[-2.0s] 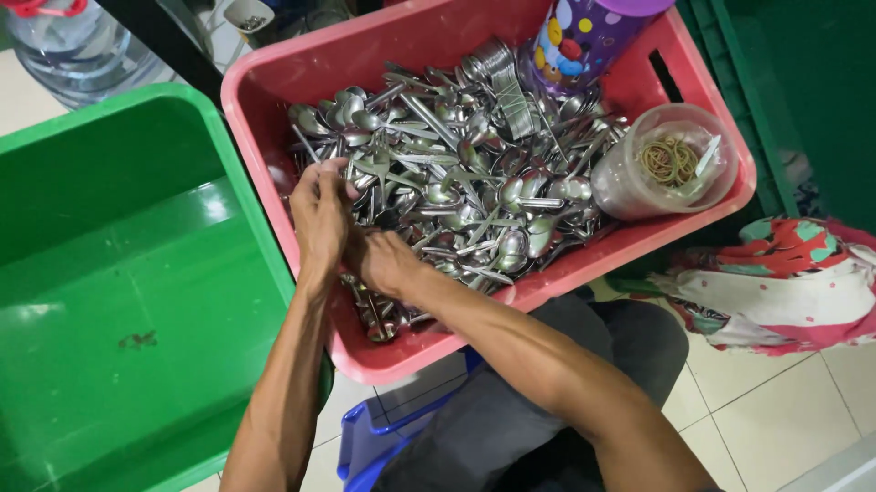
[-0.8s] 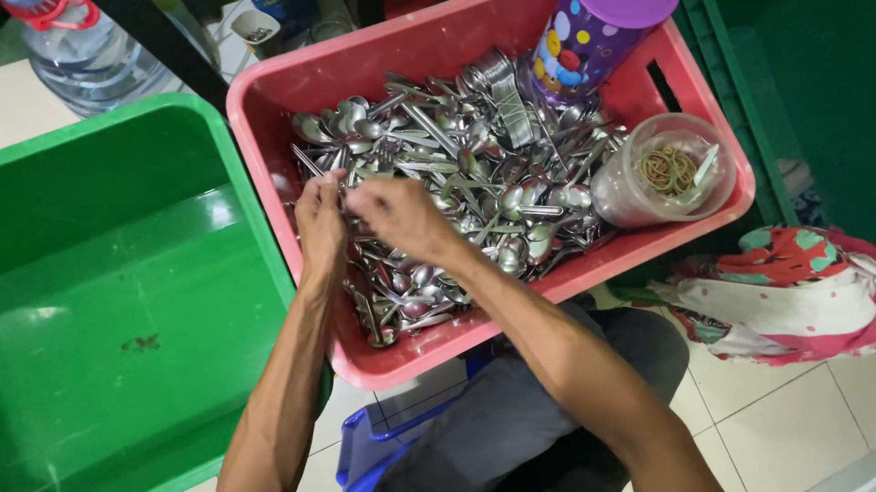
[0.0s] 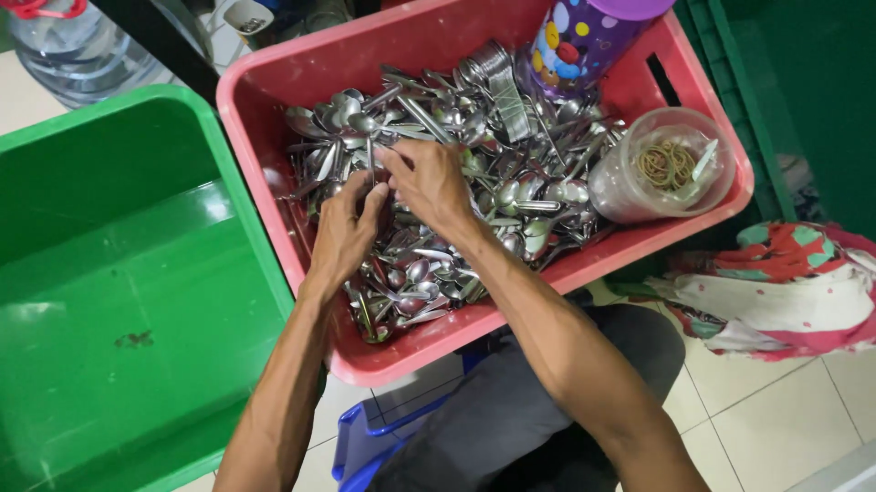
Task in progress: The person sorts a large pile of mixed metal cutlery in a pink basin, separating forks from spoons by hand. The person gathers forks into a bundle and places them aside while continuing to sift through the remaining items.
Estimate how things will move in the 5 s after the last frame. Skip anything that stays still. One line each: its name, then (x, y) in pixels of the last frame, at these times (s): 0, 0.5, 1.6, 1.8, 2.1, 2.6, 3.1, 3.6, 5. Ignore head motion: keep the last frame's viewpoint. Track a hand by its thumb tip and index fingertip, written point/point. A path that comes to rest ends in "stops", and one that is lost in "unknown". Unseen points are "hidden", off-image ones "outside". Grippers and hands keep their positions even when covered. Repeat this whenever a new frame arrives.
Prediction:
bundle of metal spoons: (374, 180) (318, 166) (385, 175) (379, 182) (333, 168) (366, 181) (359, 175) (346, 177) (371, 194)
left hand: (379, 189)/(383, 182) (331, 171)/(345, 174) (395, 196)/(402, 212) (381, 191)/(389, 201) (347, 173)/(363, 175) (379, 190)/(388, 185) (378, 194)/(388, 198) (363, 178)/(374, 161) (374, 190)/(387, 179)
right hand: (386, 149)/(388, 171) (378, 234)/(373, 231) (387, 138)/(389, 174) (403, 151)/(393, 169) (402, 223)/(401, 224) (410, 140)/(402, 148) (393, 141)/(387, 160) (377, 231)/(384, 229) (372, 161)/(387, 143)

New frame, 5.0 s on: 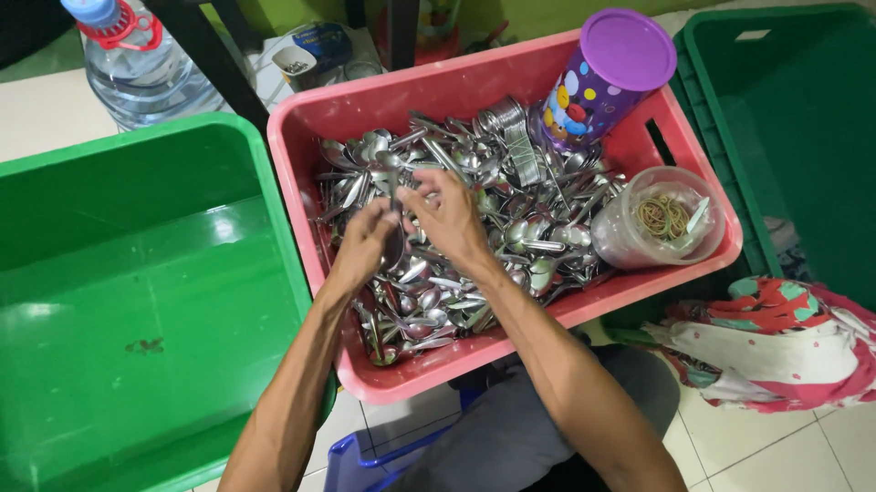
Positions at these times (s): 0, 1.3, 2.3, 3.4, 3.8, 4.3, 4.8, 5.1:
bundle of metal spoons: (394, 223) (267, 174) (387, 203) (348, 201) (363, 201) (411, 231) (344, 192) (361, 205)
left hand: (398, 219)/(410, 211) (289, 181)/(299, 178) (402, 221)/(405, 227) (347, 203)/(359, 192) (360, 199)/(378, 199) (407, 237)/(423, 227) (348, 197)/(360, 189) (352, 202)/(373, 195)
right hand: (399, 193)/(413, 179) (377, 197)/(371, 181) (444, 185)/(453, 193) (448, 277)/(447, 276) (448, 199)/(442, 200) (421, 194)/(434, 184) (436, 204)/(431, 209) (423, 246)/(418, 235)

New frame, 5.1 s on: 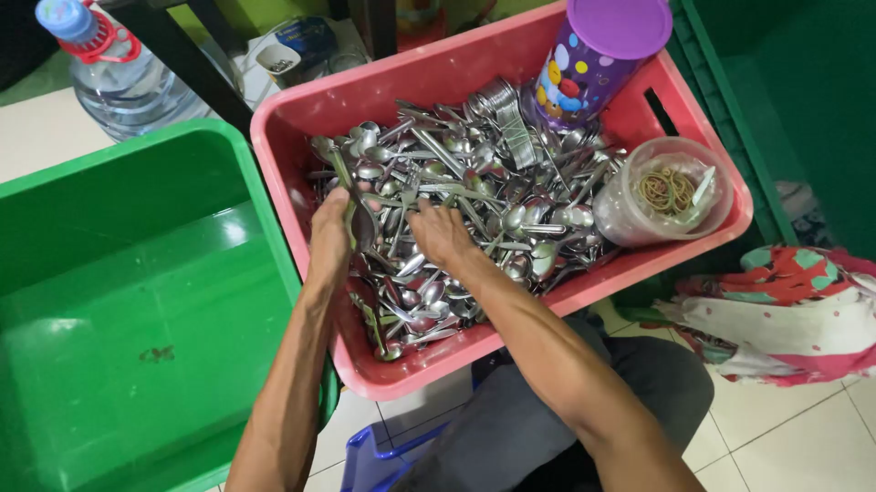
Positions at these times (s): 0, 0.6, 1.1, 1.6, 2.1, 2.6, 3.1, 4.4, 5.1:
bundle of metal spoons: (350, 200) (396, 212) (406, 222) (400, 230) (394, 238) (413, 224) (408, 227) (311, 181) (348, 192)
metal spoon: hidden hidden hidden hidden (426, 179) (420, 227) hidden hidden hidden
left hand: (341, 197)/(363, 188) (390, 204)/(406, 201) (402, 248)/(415, 233) (418, 283)/(413, 276) (396, 248)/(409, 238) (405, 244)/(420, 227) (402, 246)/(415, 229) (310, 191)/(320, 171) (342, 197)/(362, 190)
right hand: (421, 236)/(416, 225) (419, 177)/(419, 176) (412, 184)/(412, 171) (340, 220)/(327, 211) (450, 137)/(447, 143) (425, 185)/(422, 167) (412, 191)/(425, 170) (394, 184)/(385, 160) (439, 121)/(438, 121)

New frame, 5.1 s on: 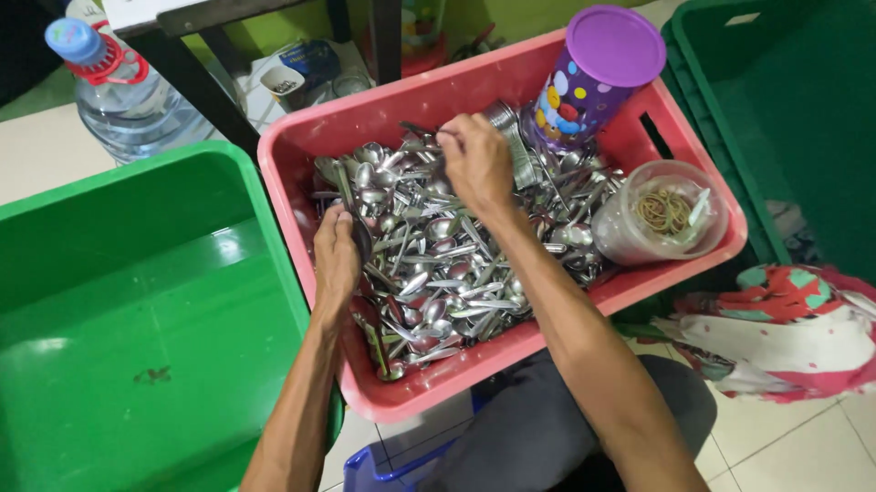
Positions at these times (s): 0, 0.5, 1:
bundle of metal spoons: (352, 213) (401, 234) (400, 253)
metal spoon: (441, 164) (407, 227) hidden
left hand: (346, 218)/(365, 211) (402, 247)/(414, 232) (389, 273)/(397, 266)
right hand: (442, 144)/(441, 144) (414, 199)/(422, 185) (410, 160)/(402, 161)

